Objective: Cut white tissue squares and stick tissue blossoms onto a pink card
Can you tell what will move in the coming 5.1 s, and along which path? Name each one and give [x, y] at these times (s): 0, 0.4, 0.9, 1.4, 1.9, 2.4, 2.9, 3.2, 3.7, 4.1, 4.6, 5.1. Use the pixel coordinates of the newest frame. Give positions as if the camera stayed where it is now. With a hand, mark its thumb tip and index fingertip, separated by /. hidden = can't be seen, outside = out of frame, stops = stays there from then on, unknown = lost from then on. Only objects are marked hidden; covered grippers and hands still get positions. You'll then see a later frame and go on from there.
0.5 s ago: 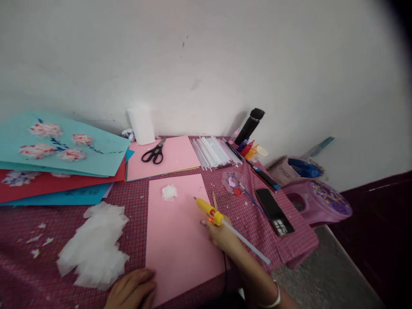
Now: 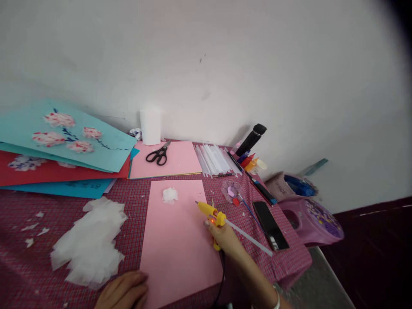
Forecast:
yellow hot glue gun: [213, 215] [213, 216] [212, 214] [214, 213] [213, 214] [212, 214] [213, 212] [213, 214] [214, 214] [214, 215] [212, 215] [211, 200]
right hand: [204, 221]/[208, 221] [204, 225]/[208, 224] [203, 223]/[208, 220] [206, 220]/[210, 221] [205, 222]/[210, 221] [203, 223]/[207, 219] [204, 222]/[205, 214] [204, 224]/[207, 221] [205, 223]/[208, 220] [207, 223]/[210, 228] [204, 225]/[207, 219] [205, 207]/[216, 212]

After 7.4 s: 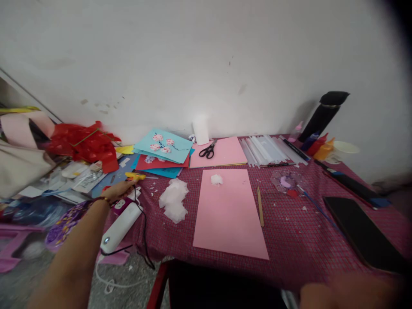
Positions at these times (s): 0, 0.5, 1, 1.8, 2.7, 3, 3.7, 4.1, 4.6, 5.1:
flat wooden stick: [261, 207] [261, 207] [255, 195] [255, 191] [259, 181] [265, 172] [257, 168] [250, 172] [247, 173] [247, 174]
white tissue square: hidden hidden hidden hidden [191, 172] [239, 171] [237, 178] [236, 183] stops

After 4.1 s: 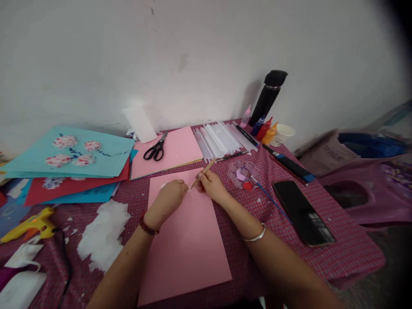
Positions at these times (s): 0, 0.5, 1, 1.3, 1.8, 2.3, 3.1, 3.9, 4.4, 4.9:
left hand: [185, 189]/[185, 196] [186, 190]/[187, 195] [186, 190]/[187, 194] [187, 189]/[188, 194] [186, 190]/[188, 194] [186, 189]/[187, 194] [187, 190]/[190, 194] [171, 183]/[177, 179] [91, 245]/[99, 240] [92, 239]/[90, 230]

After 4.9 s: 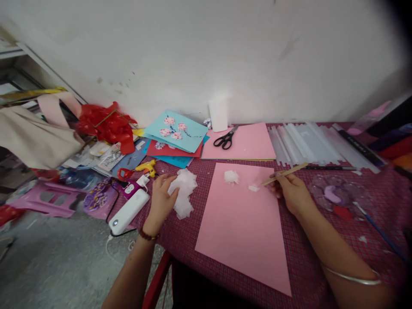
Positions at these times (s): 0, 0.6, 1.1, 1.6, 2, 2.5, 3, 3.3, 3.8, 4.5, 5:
flat wooden stick: [283, 176] [285, 174] [314, 174] [292, 182] [285, 183] [280, 181] [287, 186] [283, 185] stops
white tissue square: [175, 182] [189, 172] [265, 184] [260, 188] [256, 188] [252, 188] stops
left hand: [177, 187]/[177, 180] [191, 174]/[188, 173] [272, 186]/[270, 189] [262, 187]/[260, 192] [260, 183]/[263, 189] [250, 175]/[255, 177] [206, 163]/[210, 162] [173, 180]/[177, 179] [180, 175]/[177, 177] [175, 182]/[174, 186] [186, 204]/[190, 201]
right hand: [274, 172]/[272, 177] [275, 172]/[272, 177] [302, 173]/[296, 176] [283, 181]/[278, 184] [277, 182]/[272, 186] [273, 181]/[269, 185] [276, 184]/[273, 186] [271, 184]/[268, 186] stops

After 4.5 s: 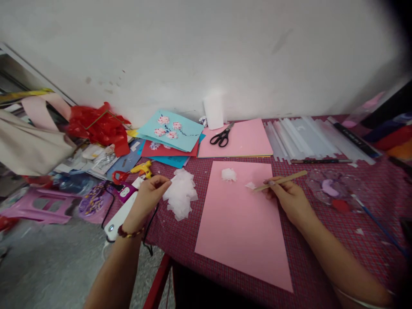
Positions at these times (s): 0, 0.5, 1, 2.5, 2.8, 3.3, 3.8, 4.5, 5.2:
flat wooden stick: [279, 181] [280, 181] [280, 182] [267, 185] [272, 184] [272, 182] [274, 181] [268, 181] [265, 181]
white tissue square: hidden hidden hidden [214, 181] [207, 174] [242, 176] [249, 183] [252, 184] [252, 185]
left hand: [171, 183]/[171, 187] [183, 205]/[188, 201] [187, 201]/[197, 192] [214, 175]/[212, 176] [204, 170]/[203, 172] [238, 176]/[240, 179] [240, 187]/[246, 180] [245, 187]/[252, 182] [239, 180]/[244, 179]
right hand: [268, 181]/[266, 183] [269, 181]/[267, 184] [269, 181]/[266, 184] [259, 186]/[251, 187] [263, 184]/[255, 186] [266, 184]/[258, 183] [267, 182]/[260, 181] [261, 182]/[255, 182] [264, 182]/[259, 183]

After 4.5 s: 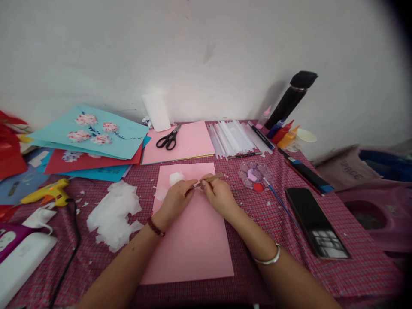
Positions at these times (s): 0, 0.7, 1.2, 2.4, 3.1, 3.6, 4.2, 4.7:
flat wooden stick: [210, 179] [208, 181] [221, 174] [223, 177] [219, 176] [220, 176] [224, 177] [223, 179]
white tissue square: [160, 193] [160, 193] [160, 193] [165, 182] [171, 180] [213, 207] [207, 188] [199, 187]
left hand: [192, 189]/[198, 183] [185, 184]/[190, 182] [145, 186]/[150, 187] [168, 185]/[166, 185] [171, 185]/[171, 179] [208, 203]/[206, 206] [205, 185]/[202, 189] [188, 179]/[192, 174]
right hand: [204, 182]/[199, 183] [206, 182]/[203, 184] [215, 173]/[214, 175] [216, 178]/[214, 179] [212, 177]/[211, 178] [214, 176]/[212, 178] [218, 178]/[215, 180] [214, 180]/[212, 181]

